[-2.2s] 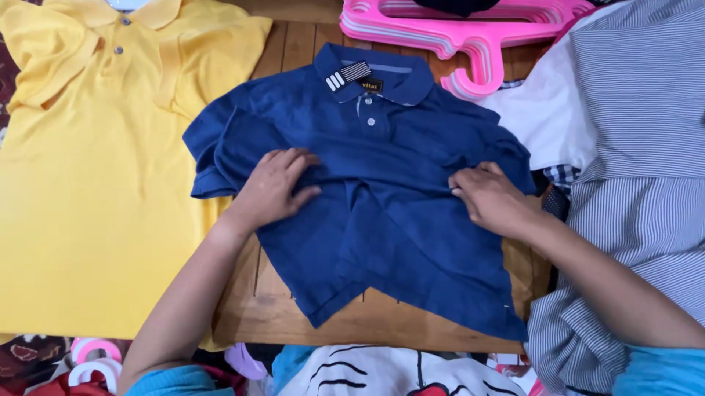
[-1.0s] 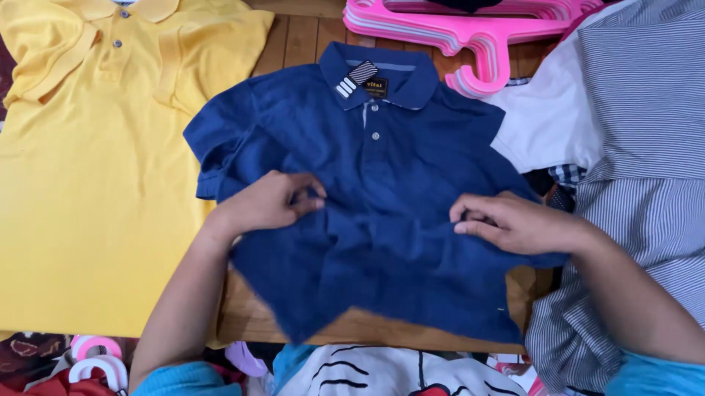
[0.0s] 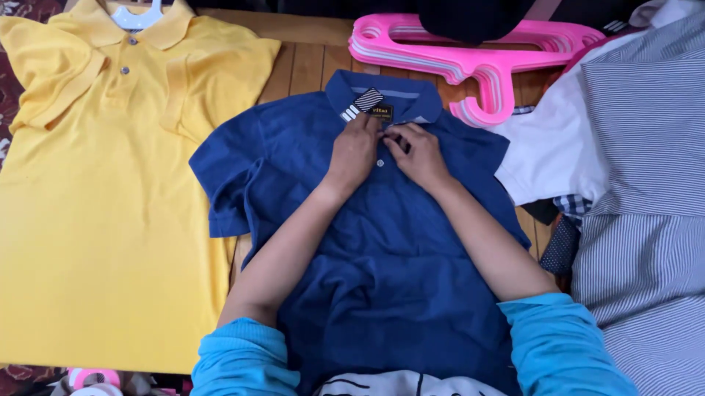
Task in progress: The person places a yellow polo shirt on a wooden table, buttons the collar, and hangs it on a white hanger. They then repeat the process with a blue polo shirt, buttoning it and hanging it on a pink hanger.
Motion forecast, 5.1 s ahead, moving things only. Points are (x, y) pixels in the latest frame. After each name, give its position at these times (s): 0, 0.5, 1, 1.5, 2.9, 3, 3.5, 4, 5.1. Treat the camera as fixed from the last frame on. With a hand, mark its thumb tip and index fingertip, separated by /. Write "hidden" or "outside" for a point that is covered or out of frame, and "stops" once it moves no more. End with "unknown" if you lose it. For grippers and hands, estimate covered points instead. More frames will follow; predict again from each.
left hand: (383, 132)/(376, 128) (377, 135)/(379, 130) (380, 139)/(380, 132) (380, 140)/(382, 133) (382, 142)/(381, 134) (382, 142)/(380, 136) (387, 140)/(387, 133) (386, 150)/(386, 143) (382, 161)/(370, 155)
right hand: (387, 140)/(385, 130) (386, 141)/(384, 134) (389, 142)/(386, 139) (387, 142)/(389, 138) (387, 144)/(389, 137) (386, 146)/(387, 139) (392, 141)/(391, 131) (393, 146)/(393, 138) (388, 163)/(387, 160)

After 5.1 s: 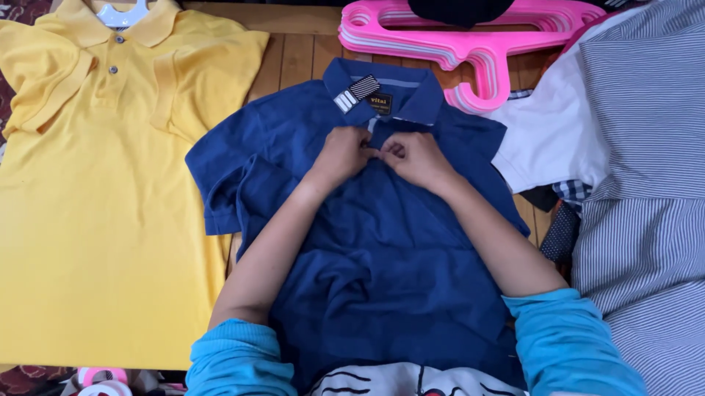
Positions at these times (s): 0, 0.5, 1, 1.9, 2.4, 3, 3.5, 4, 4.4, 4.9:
left hand: (378, 154)/(365, 148) (379, 149)/(370, 150) (379, 156)/(373, 151) (381, 153)/(372, 133) (364, 121)/(357, 91) (321, 162)/(315, 119) (333, 129)/(313, 106) (388, 140)/(369, 129) (394, 163)/(391, 143) (386, 157)/(389, 143)
right hand: (383, 156)/(383, 153) (381, 156)/(384, 153) (384, 158)/(385, 155) (394, 153)/(402, 158) (408, 151)/(397, 130) (435, 173)/(438, 170) (408, 166)/(420, 129) (468, 138)/(484, 129) (439, 160)/(447, 144) (450, 179)/(448, 167)

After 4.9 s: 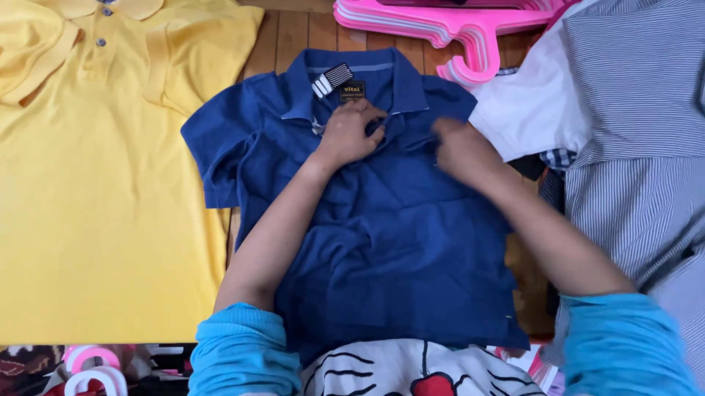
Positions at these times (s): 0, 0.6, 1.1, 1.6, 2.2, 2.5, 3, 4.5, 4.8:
blue polo shirt: (372, 204) (384, 204) (369, 205) (363, 203) (365, 204) (373, 198) (383, 200) (389, 192) (389, 192)
pink plastic hanger: (465, 19) (465, 19) (465, 19) (465, 19) (465, 19) (465, 19) (465, 19) (398, 83) (408, 81)
left hand: (383, 129)/(386, 117) (400, 120)/(405, 116) (243, 113)/(226, 108) (270, 139)/(261, 136) (221, 111)/(211, 98) (369, 110)/(350, 91) (322, 91)/(326, 90) (338, 50)/(315, 55) (331, 45)/(320, 42)
right hand: (444, 151)/(441, 140) (441, 132)/(448, 113) (351, 103)/(350, 97) (311, 66)/(309, 58) (381, 97)/(379, 81) (384, 128)/(387, 110) (407, 128)/(419, 120) (395, 115)/(418, 112) (429, 97)/(444, 85)

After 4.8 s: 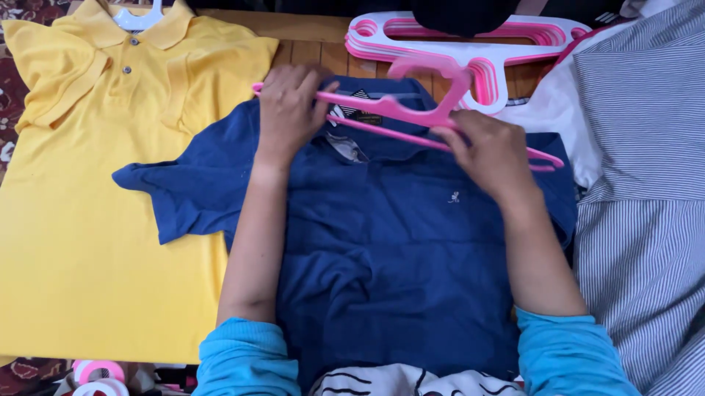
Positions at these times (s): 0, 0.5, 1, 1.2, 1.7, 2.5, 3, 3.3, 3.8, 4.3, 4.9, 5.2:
pink plastic hanger: (413, 114) (474, 122) (466, 122) (466, 118) (419, 122) (398, 138) (399, 150) (366, 138) (330, 121) (318, 99) (349, 118) (375, 125)
left hand: (336, 82)/(327, 77) (337, 102)/(336, 94) (308, 110)/(315, 96) (315, 113)/(312, 107) (347, 117)/(357, 90) (353, 105)/(357, 110) (354, 151)/(337, 143) (319, 142)/(294, 147) (289, 136)/(267, 145) (272, 116)/(253, 135) (303, 126)/(276, 136) (329, 128)/(305, 138)
right hand: (434, 132)/(449, 120) (490, 136)/(527, 150) (483, 139)/(512, 149) (485, 134)/(520, 146) (438, 137)/(450, 134) (422, 151)/(430, 140) (408, 157)/(405, 161) (458, 129)/(444, 131) (426, 125)/(419, 123) (433, 114)/(435, 102) (472, 105)/(484, 106) (405, 147)/(402, 140)

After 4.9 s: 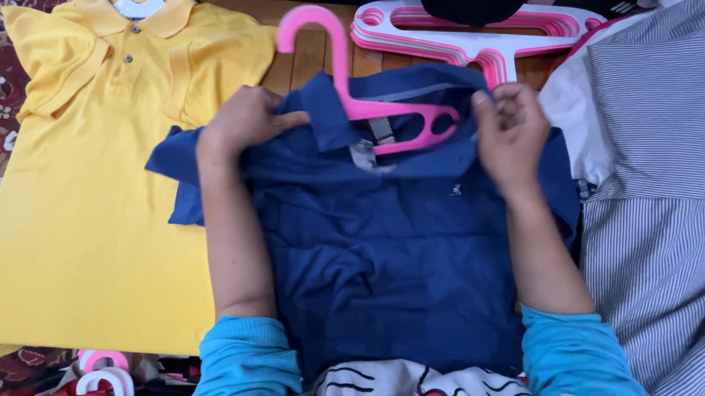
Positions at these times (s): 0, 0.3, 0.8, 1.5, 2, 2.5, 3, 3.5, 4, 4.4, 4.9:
blue polo shirt: (388, 222) (390, 229) (391, 227) (389, 221) (395, 231) (396, 232) (387, 226) (369, 230) (380, 228) (375, 231) (370, 229)
pink plastic hanger: (355, 109) (381, 116) (395, 111) (355, 84) (411, 124) (416, 119) (433, 90) (357, 104) stops
left hand: (308, 116)/(280, 127) (334, 119)/(310, 128) (346, 110)/(325, 121) (301, 88)/(262, 103) (360, 122)/(323, 126) (355, 110)/(345, 117) (288, 122)/(265, 121) (215, 151)/(200, 140) (344, 154)/(348, 130) (347, 146)/(349, 131) (364, 183)/(364, 171)
right hand: (481, 96)/(493, 97) (411, 139)/(409, 131) (426, 123)/(441, 110) (516, 107)/(508, 107) (467, 113)/(479, 126) (450, 137)/(455, 117) (470, 123)/(486, 97) (391, 119)/(404, 103) (383, 164)/(371, 147) (397, 145)/(381, 136) (366, 148)/(373, 147)

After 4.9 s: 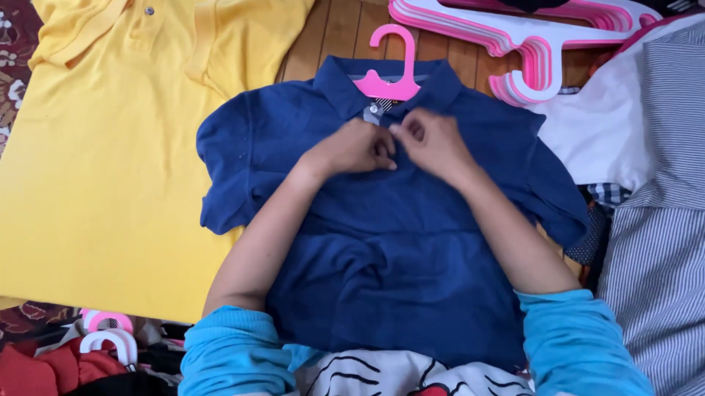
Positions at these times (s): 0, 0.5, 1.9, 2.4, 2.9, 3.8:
left hand: (390, 166)/(390, 154) (372, 149)/(381, 135) (387, 128)/(390, 125) (389, 127)/(392, 123) (385, 127)/(389, 123) (386, 126)/(382, 118)
right hand: (396, 130)/(403, 130) (374, 142)/(394, 137) (396, 132)/(401, 125) (401, 130)/(408, 120) (403, 131)/(401, 123) (392, 135)/(397, 131)

